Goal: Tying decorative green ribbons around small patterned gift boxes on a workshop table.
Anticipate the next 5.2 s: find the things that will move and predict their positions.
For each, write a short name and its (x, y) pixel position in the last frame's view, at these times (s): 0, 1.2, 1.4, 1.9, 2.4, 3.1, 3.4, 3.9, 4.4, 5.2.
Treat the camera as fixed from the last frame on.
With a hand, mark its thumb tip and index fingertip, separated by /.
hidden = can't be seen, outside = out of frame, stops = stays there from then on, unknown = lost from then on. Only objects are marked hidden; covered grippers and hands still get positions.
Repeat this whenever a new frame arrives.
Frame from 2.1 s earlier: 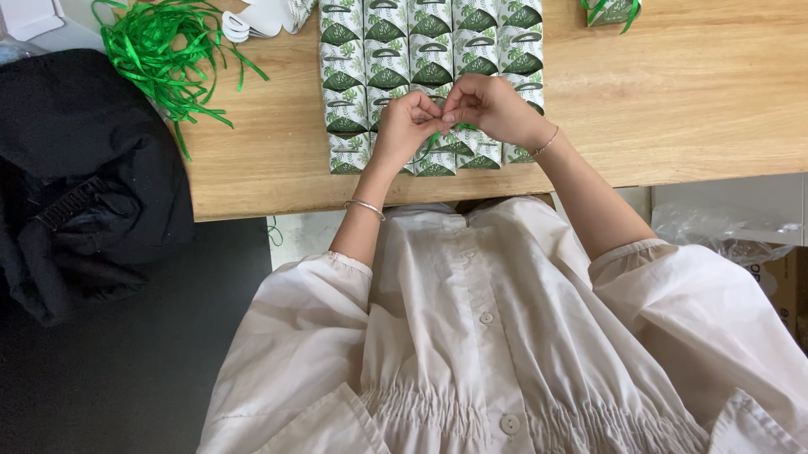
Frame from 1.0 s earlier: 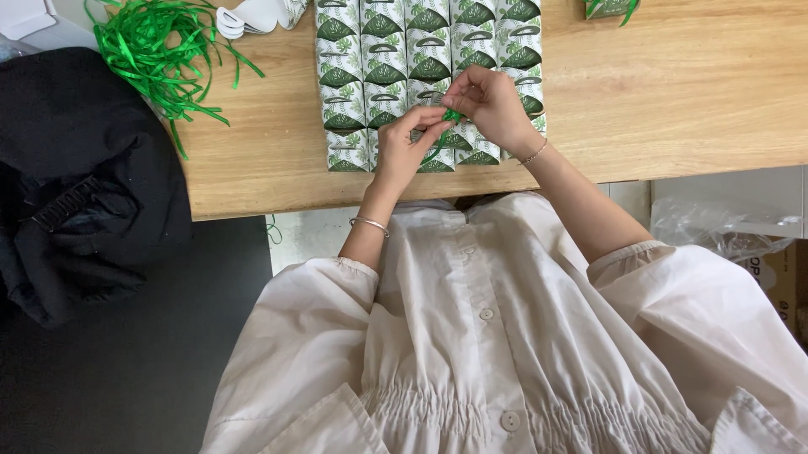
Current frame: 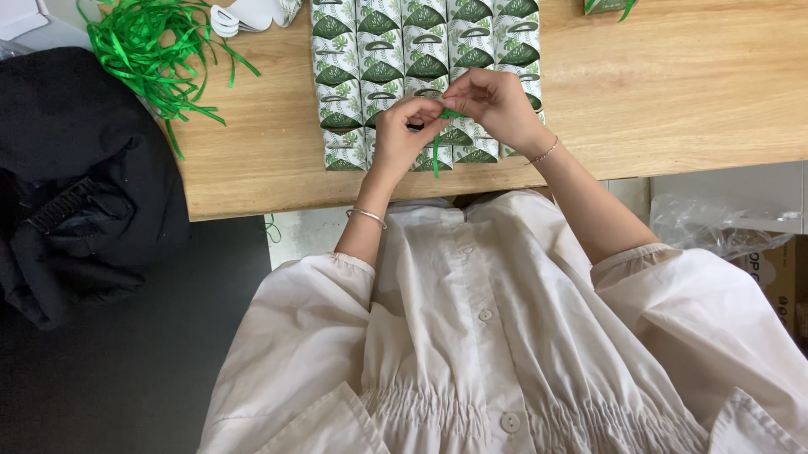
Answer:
green satin ribbon: (447, 115) (449, 114) (450, 116) (450, 113) (453, 108) (457, 108) (460, 111) (463, 108) (457, 109) (452, 108)
left hand: (444, 119)/(441, 108) (452, 124)/(442, 122) (442, 124)/(437, 124) (420, 115)/(420, 118) (417, 102)/(415, 107) (456, 114)/(449, 101) (457, 114)/(451, 111) (456, 110)/(449, 108) (435, 110)/(430, 95) (422, 88)/(421, 83)
right hand: (450, 103)/(449, 97) (456, 110)/(462, 106) (464, 110)/(473, 111) (477, 114)/(485, 114) (485, 111)/(492, 111) (467, 106)/(485, 86) (471, 111)/(478, 88) (475, 95)/(487, 77) (469, 119)/(475, 99) (482, 98)/(485, 106)

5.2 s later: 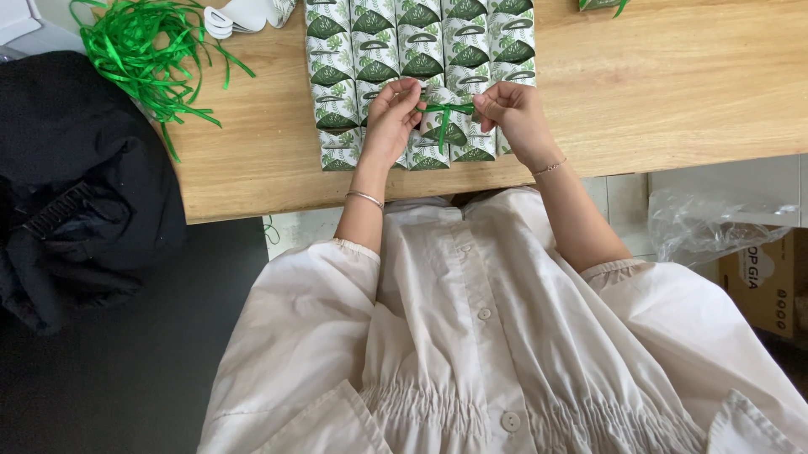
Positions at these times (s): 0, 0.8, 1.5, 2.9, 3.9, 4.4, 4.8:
leaf-patterned gift box: (446, 116) (454, 118) (530, 92) (594, 59) outside outside outside
green satin ribbon: (447, 108) (452, 103) (546, 64) (600, 49) outside outside outside
leaf-patterned gift box: hidden hidden hidden outside (462, 93) (452, 118) (508, 116)
left hand: (416, 89)/(415, 83) (437, 125)/(426, 95) (488, 90)/(469, 62) outside (389, 141)/(397, 130) (388, 168)/(396, 160) (464, 152)/(472, 148)
right hand: (476, 98)/(479, 106) (470, 106)/(478, 106) (565, 65)/(569, 70) (631, 47)/(629, 35) outside outside (532, 139)/(532, 84)

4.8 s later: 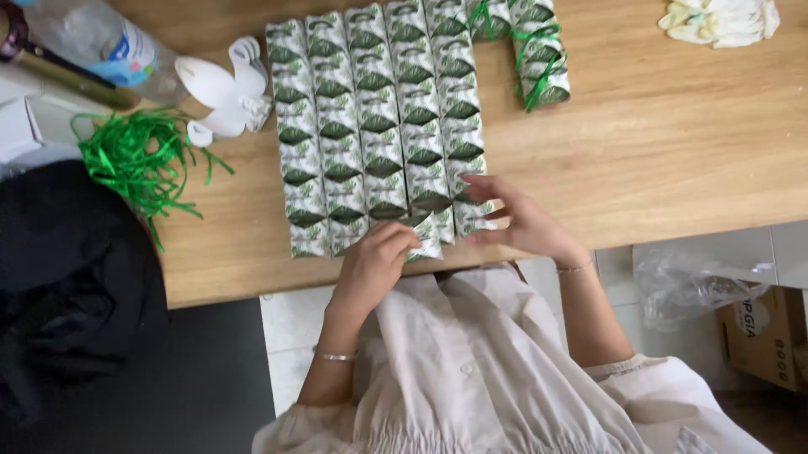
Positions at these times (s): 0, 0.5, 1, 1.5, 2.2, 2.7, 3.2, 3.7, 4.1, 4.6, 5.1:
leaf-patterned gift box: (423, 236) (405, 231) (420, 215) (422, 212) (309, 307) (434, 282) (434, 282) (434, 282) (452, 254) (438, 280) (432, 267)
green satin ribbon: hidden hidden hidden (176, 208) (340, 264) (436, 274) (452, 287) (477, 235) (469, 228) (465, 264) (441, 244)
left hand: (408, 246)/(414, 244) (335, 234)/(323, 217) (205, 210)/(195, 217) (197, 211)/(192, 215) (334, 275)/(323, 258) (409, 286)/(411, 276) (424, 279)/(419, 293) (433, 232)/(431, 204) (440, 216)/(433, 211) (452, 262)/(443, 256) (409, 234)/(405, 224)
right hand: (472, 230)/(468, 181) (420, 244)/(425, 197) (436, 219)/(450, 170) (438, 227)/(456, 163) (339, 283)/(304, 239) (429, 276)/(427, 269) (476, 293)/(474, 292) (494, 247)/(488, 250) (485, 240)/(474, 243) (472, 268)/(470, 243) (453, 254)/(446, 260)

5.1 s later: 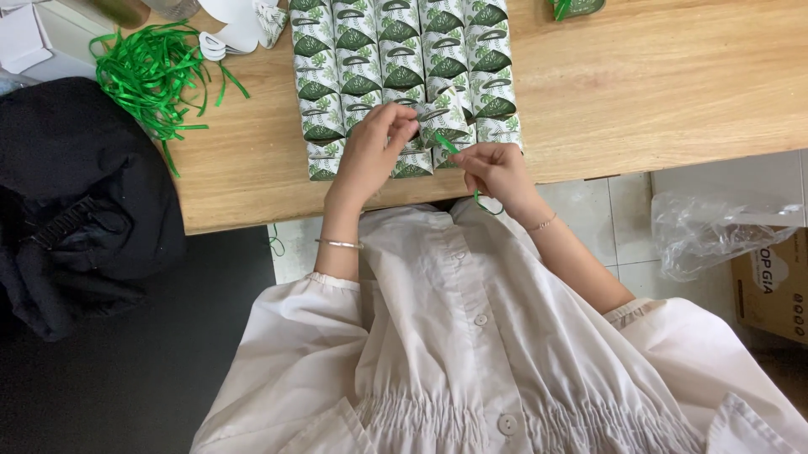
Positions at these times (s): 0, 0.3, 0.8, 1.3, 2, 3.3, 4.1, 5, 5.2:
green satin ribbon: (448, 146) (453, 136) (451, 143) (451, 130) (449, 128) (439, 121) (446, 150) (441, 147) (440, 154)
left hand: (415, 125)/(411, 116) (418, 102)/(421, 95) (434, 109)/(437, 99) (441, 111)/(446, 98) (439, 117)/(449, 105) (393, 48)/(377, 52) (385, 156)/(393, 147) (442, 140)/(448, 142) (437, 140)/(443, 142)
right hand: (460, 156)/(453, 164) (458, 143)/(450, 148) (467, 147)/(453, 154) (453, 129)/(447, 138) (450, 137)/(445, 146) (448, 158)/(436, 155) (442, 155)/(425, 160) (440, 176)/(455, 171) (460, 174)/(460, 167)

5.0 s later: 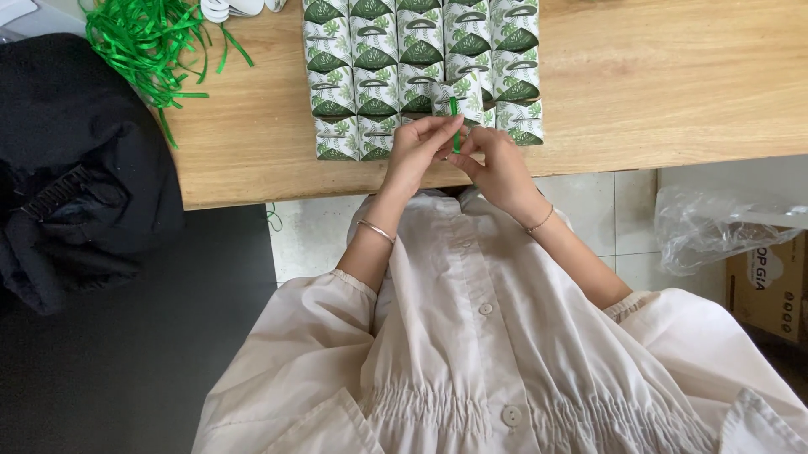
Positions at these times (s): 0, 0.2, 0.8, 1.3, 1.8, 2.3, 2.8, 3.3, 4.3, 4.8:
green satin ribbon: (454, 129) (453, 137) (451, 124) (457, 118) (449, 123) (448, 128) (446, 122) (451, 123) (465, 114) (464, 112)
left hand: (456, 122)/(461, 124) (450, 121)/(456, 124) (443, 136)/(453, 135) (442, 131)/(453, 130) (434, 124)/(443, 117) (440, 124)/(447, 121) (438, 116)/(445, 118) (437, 118)/(442, 117) (414, 119)/(407, 125) (431, 127)/(421, 101)
right hand: (452, 159)/(467, 155) (472, 159)/(472, 152) (465, 124)/(458, 128) (468, 127)/(473, 113) (457, 134)/(458, 126) (458, 127)/(454, 123) (458, 129)/(449, 130) (465, 129)/(459, 129) (524, 110)/(518, 117) (508, 115)/(530, 89)

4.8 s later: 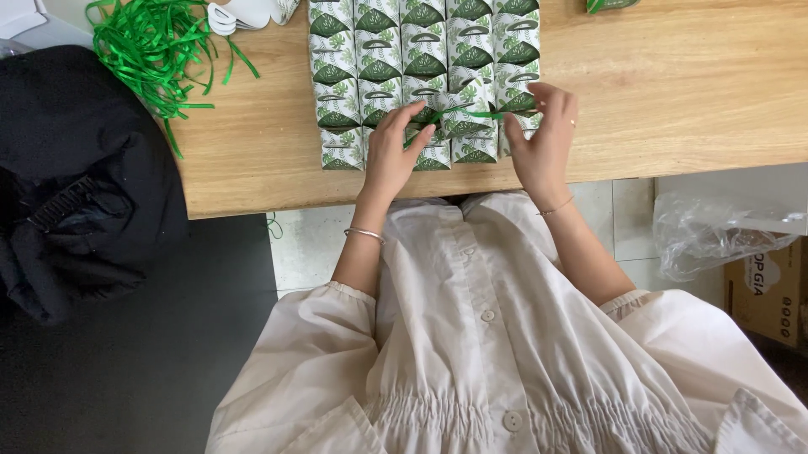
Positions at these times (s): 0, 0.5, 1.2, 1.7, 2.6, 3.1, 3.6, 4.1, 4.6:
green satin ribbon: (465, 112) (457, 115) (456, 109) (448, 114) (454, 114) (449, 118) (448, 124) (449, 119) (458, 113)
left hand: (432, 127)/(422, 102) (442, 138)/(440, 139) (428, 109)/(436, 94) (444, 124)/(444, 112) (452, 126)/(442, 123) (453, 122)/(449, 108) (450, 117)/(442, 117) (445, 129)/(446, 122) (448, 134)/(457, 118)
right hand: (508, 114)/(529, 89) (472, 118)/(483, 119) (482, 107)/(478, 111) (472, 97)/(469, 99) (463, 109)/(462, 100) (461, 114)/(465, 102) (457, 109)/(456, 106) (454, 115)/(453, 106) (463, 116)/(457, 91)

